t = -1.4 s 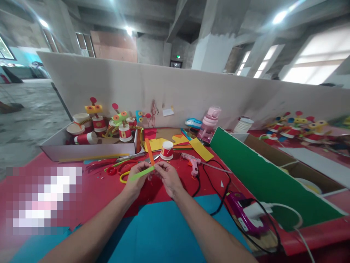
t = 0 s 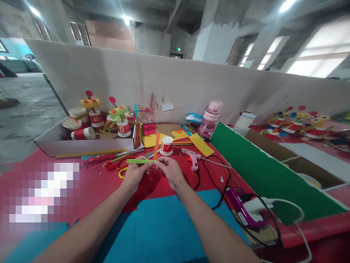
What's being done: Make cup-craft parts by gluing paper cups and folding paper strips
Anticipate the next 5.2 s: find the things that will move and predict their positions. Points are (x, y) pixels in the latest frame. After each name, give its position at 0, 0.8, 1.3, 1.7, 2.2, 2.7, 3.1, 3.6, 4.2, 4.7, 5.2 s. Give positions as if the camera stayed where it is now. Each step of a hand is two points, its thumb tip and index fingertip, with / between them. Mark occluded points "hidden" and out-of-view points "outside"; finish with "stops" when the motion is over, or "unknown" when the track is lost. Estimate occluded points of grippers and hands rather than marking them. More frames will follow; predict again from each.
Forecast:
right hand: (155, 161)/(156, 162) (154, 162)/(155, 162) (154, 162)/(157, 162) (155, 160)/(156, 162) (178, 147)/(175, 150) (156, 163)/(156, 162) (155, 163)/(155, 163) (153, 162)/(154, 163) (153, 164)/(153, 164) (154, 163)/(156, 164) (157, 158)/(159, 160)

